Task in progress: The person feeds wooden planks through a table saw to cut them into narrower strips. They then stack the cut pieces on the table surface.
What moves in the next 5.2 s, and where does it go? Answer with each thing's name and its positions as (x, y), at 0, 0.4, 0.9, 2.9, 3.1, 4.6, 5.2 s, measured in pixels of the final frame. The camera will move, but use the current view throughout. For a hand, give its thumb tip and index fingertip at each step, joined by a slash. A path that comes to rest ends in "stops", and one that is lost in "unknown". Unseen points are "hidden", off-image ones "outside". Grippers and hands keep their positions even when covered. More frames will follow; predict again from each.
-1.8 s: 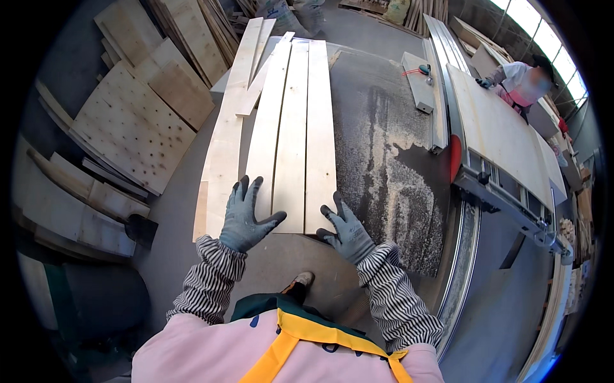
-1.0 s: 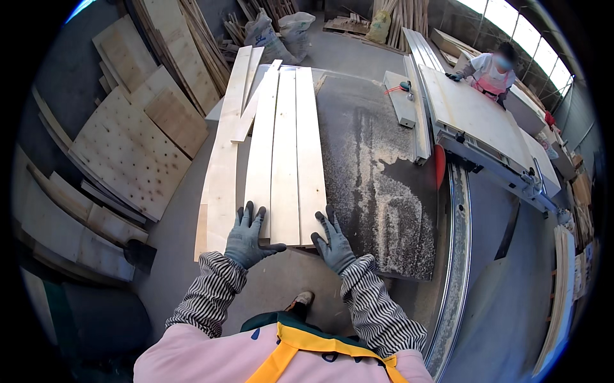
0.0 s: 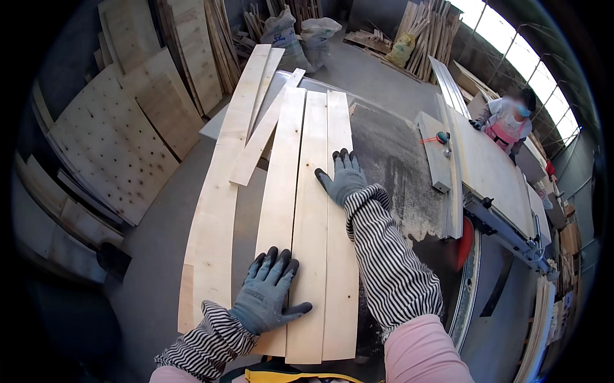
large plywood sheet: (491, 174) (491, 174) (491, 174) (503, 255) (504, 265) outside (523, 361)
pale plywood strip: hidden hidden hidden hidden hidden (428, 337) (414, 367)
saw sliding carriage with metal crosscut fence: (507, 233) (507, 233) (507, 233) (499, 329) (500, 338) outside hidden
right hand: (322, 172)/(340, 152) (329, 166)/(342, 152) (391, 346)/(393, 335) (449, 304)/(460, 293) (444, 315)/(456, 303) outside outside

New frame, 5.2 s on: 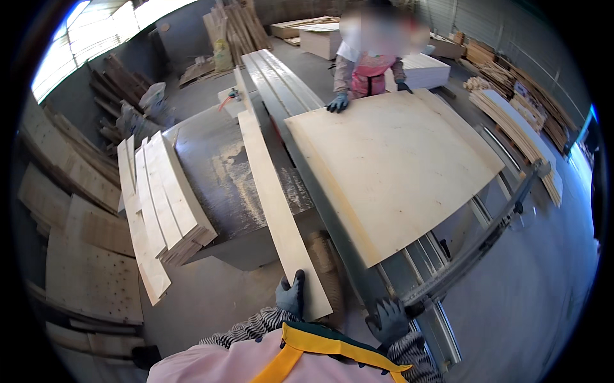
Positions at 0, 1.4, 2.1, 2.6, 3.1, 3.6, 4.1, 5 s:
pale plywood strip: (273, 206) (147, 196) (150, 200) (146, 193) (148, 192) (145, 188) (147, 200) (147, 200)
saw sliding carriage with metal crosscut fence: (475, 249) (356, 143) (316, 97) stops
left hand: (300, 272)/(299, 274) (149, 225)/(150, 228) (154, 224)/(150, 233) (170, 226)/(148, 219) (171, 227)/(151, 219) (167, 228)/(148, 220) (258, 300)/(252, 282) (278, 307)/(275, 290)
right hand: (370, 321)/(379, 304) (316, 186)/(322, 172) (311, 245)/(316, 228) (319, 280)/(326, 264) (324, 292)/(331, 280) (323, 299)/(333, 288) (331, 299)/(340, 290) (345, 311)/(353, 302)

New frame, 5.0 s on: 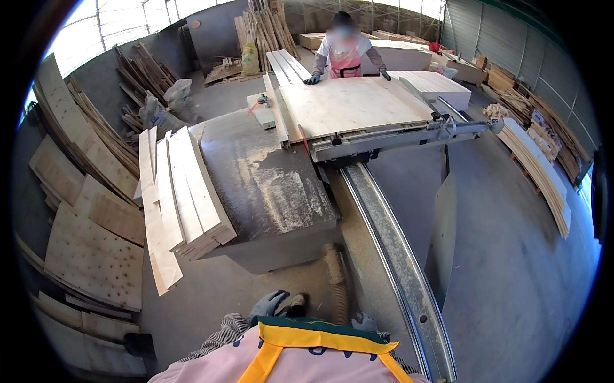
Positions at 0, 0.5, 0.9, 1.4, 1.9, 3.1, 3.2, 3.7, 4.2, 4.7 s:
large plywood sheet: (355, 104) (355, 104) (345, 115) (351, 126) (365, 141) (405, 194) (409, 194) (325, 90) stops
plywood strip with yellow streak: hidden hidden hidden hidden (307, 167) (323, 228) (318, 229) (243, 201) (182, 188) (179, 189)
saw sliding carriage with metal crosscut fence: (403, 139) (403, 139) (403, 139) (413, 162) (436, 185) (480, 260) (483, 265) (477, 257) (462, 238) (433, 192)
left hand: (289, 311)/(288, 294) (290, 292)/(289, 276) (281, 275)/(280, 263) (283, 261)/(285, 251) (306, 269)/(307, 261) (338, 284)/(336, 290) (332, 290)/(330, 293) (268, 266)/(269, 266) (187, 220)/(191, 229) (182, 220)/(190, 230)
right hand: (351, 320)/(359, 312) (352, 251)/(359, 240) (327, 170)/(331, 156) (329, 190)/(339, 175) (339, 223)/(350, 201) (361, 296)/(379, 274) (359, 292)/(380, 272) (372, 325)/(382, 310) (371, 295)/(374, 286) (347, 229)/(351, 221)

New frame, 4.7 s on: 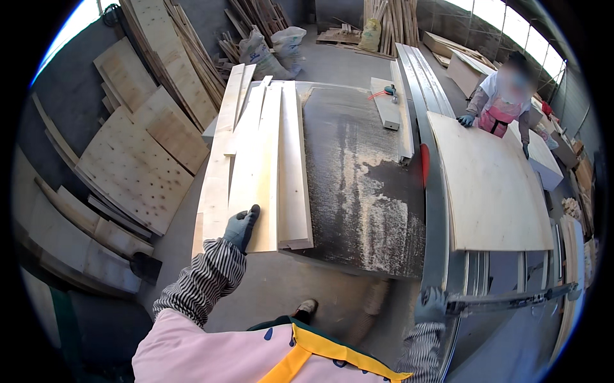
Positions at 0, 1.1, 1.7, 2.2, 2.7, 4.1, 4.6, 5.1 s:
large plywood sheet: (494, 184) (494, 184) (494, 184) (494, 184) (494, 184) (494, 184) (479, 161) (481, 181)
saw sliding carriage with metal crosscut fence: (508, 302) (497, 176) (497, 176) (497, 176) (497, 176) (497, 176) (510, 230) (511, 250)
left hand: (256, 206)/(260, 218) (251, 248)/(244, 224) (250, 241)/(244, 224) (308, 336)/(320, 327) (321, 353)/(328, 335) (326, 338)/(330, 322) (325, 323)/(326, 310) (348, 313)/(351, 300)
right hand: (424, 295)/(432, 288) (276, 246)/(272, 225) (346, 335)/(360, 319) (366, 360)/(382, 350) (377, 365)/(390, 357) (405, 326)/(415, 317) (435, 212)/(444, 199) (431, 235)/(438, 233)

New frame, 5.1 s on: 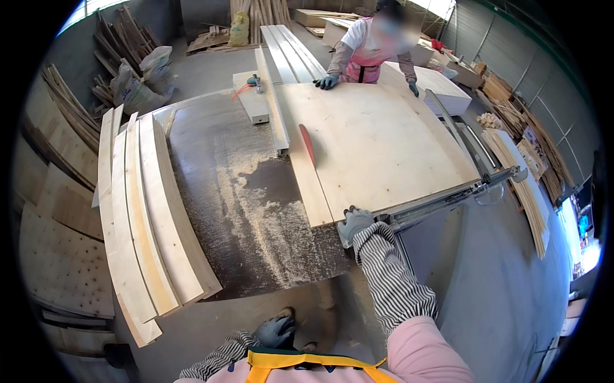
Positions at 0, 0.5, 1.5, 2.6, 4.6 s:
large plywood sheet: (379, 146) (390, 177) (429, 245) (354, 97) (354, 97)
pale plywood strip: hidden (316, 197) (339, 253) (167, 209) (161, 202)
saw sliding carriage with metal crosscut fence: (441, 201) (460, 235) (484, 307) (480, 318) (398, 123)
left hand: (293, 332)/(291, 317) (316, 291)/(314, 285) (356, 305)/(352, 304) (179, 255)/(181, 260) (214, 290)/(196, 258)
right hand: (342, 223)/(350, 215) (357, 271)/(363, 256) (372, 356)/(389, 343) (379, 379)/(386, 372) (339, 332)/(345, 321)

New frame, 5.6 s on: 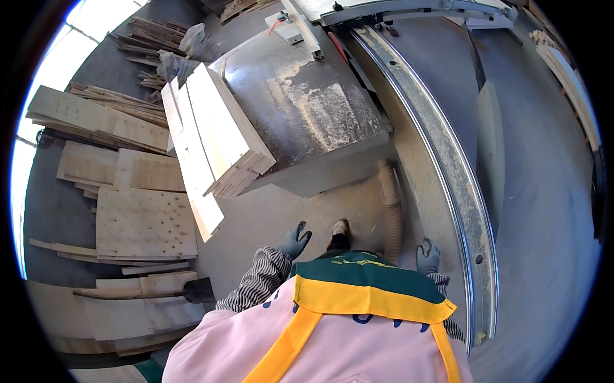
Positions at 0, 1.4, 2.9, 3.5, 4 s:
large plywood sheet: (369, 4) (369, 4) (369, 4) (394, 29) (417, 47)
saw sliding carriage with metal crosscut fence: (417, 11) (417, 11) (417, 11) (473, 71) (500, 98)
left hand: (310, 235)/(304, 225) (321, 266)/(321, 260) (311, 261)/(312, 254) (324, 238)/(323, 233) (350, 202)/(350, 196)
right hand: (420, 249)/(426, 240) (423, 263)/(428, 259) (418, 237)/(422, 231) (373, 93)/(376, 77) (388, 117)/(393, 100)

